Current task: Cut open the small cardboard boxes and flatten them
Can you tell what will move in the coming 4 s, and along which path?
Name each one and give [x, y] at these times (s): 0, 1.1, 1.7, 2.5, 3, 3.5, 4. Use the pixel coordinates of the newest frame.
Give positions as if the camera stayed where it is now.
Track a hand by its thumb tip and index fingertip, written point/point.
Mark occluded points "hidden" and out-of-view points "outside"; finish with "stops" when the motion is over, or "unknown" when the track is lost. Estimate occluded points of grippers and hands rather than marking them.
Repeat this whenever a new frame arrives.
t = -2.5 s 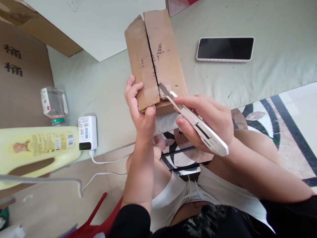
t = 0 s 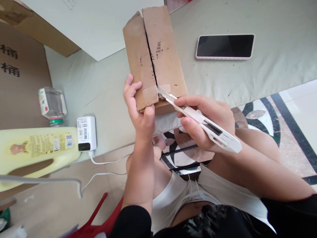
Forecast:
small brown cardboard box: [154, 59] [133, 62] [132, 64] [138, 62] [148, 60] [150, 61] [142, 60]
left hand: [153, 109]/[141, 86] [102, 104]/[82, 92] [95, 104]/[83, 97] [99, 102]/[91, 103] [120, 102]/[114, 100] [124, 95]/[127, 99] [110, 93]/[104, 83]
right hand: [178, 120]/[172, 109] [212, 112]/[197, 108] [234, 94]/[213, 89] [189, 102]/[188, 84] [197, 106]/[189, 89] [188, 108]/[180, 92] [180, 108]/[179, 83]

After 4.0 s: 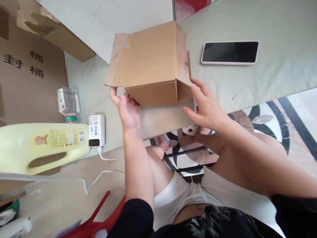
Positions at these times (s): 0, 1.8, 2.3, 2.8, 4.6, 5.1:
small brown cardboard box: [153, 65] [162, 90] [154, 83] [154, 87] outside outside
right hand: [185, 109]/[185, 86] [222, 76]/[213, 86] [218, 70]/[206, 78] [200, 81]/[208, 74] [285, 20]/[288, 15] [145, 72]/[137, 66]

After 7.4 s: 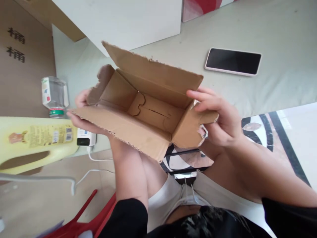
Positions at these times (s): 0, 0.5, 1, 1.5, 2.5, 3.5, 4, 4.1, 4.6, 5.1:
small brown cardboard box with torn flaps: [146, 106] [155, 92] [152, 101] [154, 100] [155, 102] [137, 83] [141, 53] [150, 55] [154, 83] [154, 82]
right hand: [202, 119]/[192, 114] [192, 108]/[190, 87] [194, 107]/[187, 86] [188, 121]/[178, 104] [187, 126]/[179, 106] [192, 99]/[174, 99] [186, 124]/[173, 90] [188, 124]/[176, 88] [188, 120]/[177, 100] [184, 120]/[179, 99]

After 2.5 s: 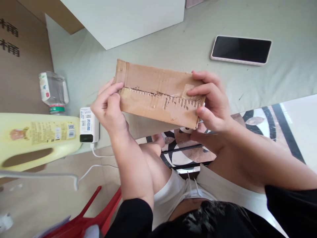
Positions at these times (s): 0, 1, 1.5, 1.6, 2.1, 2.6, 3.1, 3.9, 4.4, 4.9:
small brown cardboard box with torn flaps: [158, 96] [147, 74] [153, 36] [163, 39] [168, 72] [163, 72] stops
left hand: [116, 100]/[120, 85] [93, 93]/[99, 87] [118, 80]/[141, 85] [125, 81]/[147, 91] [123, 90]/[121, 84] [174, 115]/[171, 100] [166, 115]/[169, 106] [165, 114]/[175, 104] [167, 115]/[173, 106] [164, 114]/[178, 100]
right hand: [197, 115]/[186, 96] [201, 88]/[179, 90] [195, 114]/[181, 79] [198, 114]/[183, 77] [197, 109]/[184, 90] [192, 111]/[186, 89] [191, 109]/[185, 89] [194, 106]/[190, 90] [189, 108]/[177, 94] [191, 109]/[177, 94]

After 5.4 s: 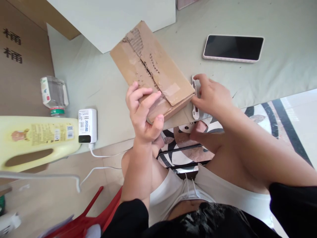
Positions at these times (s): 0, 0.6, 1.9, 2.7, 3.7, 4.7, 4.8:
white utility knife: [195, 98] [209, 71] [234, 71] [206, 111] [214, 109] [206, 82] [201, 85]
small brown cardboard box with torn flaps: [152, 73] [151, 75] [148, 68] [147, 66] [153, 63] [137, 68] [135, 68]
left hand: [162, 119]/[162, 95] [170, 123]/[153, 94] [158, 113]/[138, 90] [158, 111]/[141, 91] [161, 111]/[146, 90] [111, 106]/[84, 90] [107, 106]/[84, 91]
right hand: [193, 94]/[193, 79] [198, 71]/[201, 77] [226, 63]/[209, 49] [183, 104]/[188, 105] [182, 90]/[183, 101] [194, 71]/[186, 64] [185, 79]/[183, 70]

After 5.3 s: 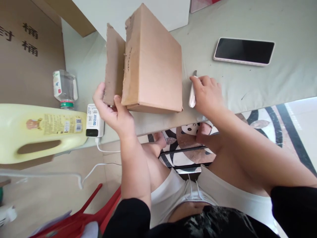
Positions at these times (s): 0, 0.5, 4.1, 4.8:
small brown cardboard box with torn flaps: [148, 65] [161, 66] [145, 80] [138, 66]
left hand: [115, 97]/[102, 85] [135, 101]/[126, 86] [71, 94]/[97, 77] [73, 101]/[94, 88]
right hand: [195, 96]/[190, 79] [195, 91]/[185, 82] [200, 71]/[201, 75] [198, 86]/[198, 91]

